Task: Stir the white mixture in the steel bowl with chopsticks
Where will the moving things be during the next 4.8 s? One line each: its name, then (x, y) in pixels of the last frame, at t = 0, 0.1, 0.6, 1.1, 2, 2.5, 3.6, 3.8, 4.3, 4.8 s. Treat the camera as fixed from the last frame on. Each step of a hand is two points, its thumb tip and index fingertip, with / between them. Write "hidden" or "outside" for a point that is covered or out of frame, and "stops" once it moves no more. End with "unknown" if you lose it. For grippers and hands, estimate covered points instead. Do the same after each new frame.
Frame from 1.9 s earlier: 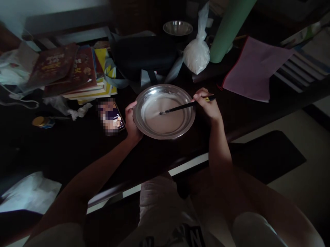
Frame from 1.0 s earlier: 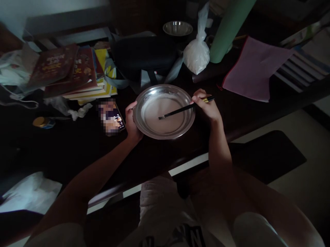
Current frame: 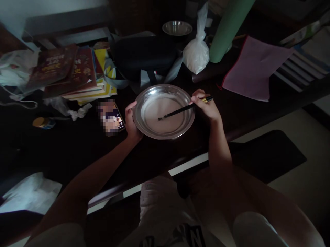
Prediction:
right hand: (189, 97)/(192, 105) (191, 95)/(193, 103) (188, 95)/(192, 103) (189, 93)/(190, 97) (188, 95)/(191, 103) (189, 93)/(191, 99) (189, 96)/(191, 104) (190, 94)/(193, 102) stops

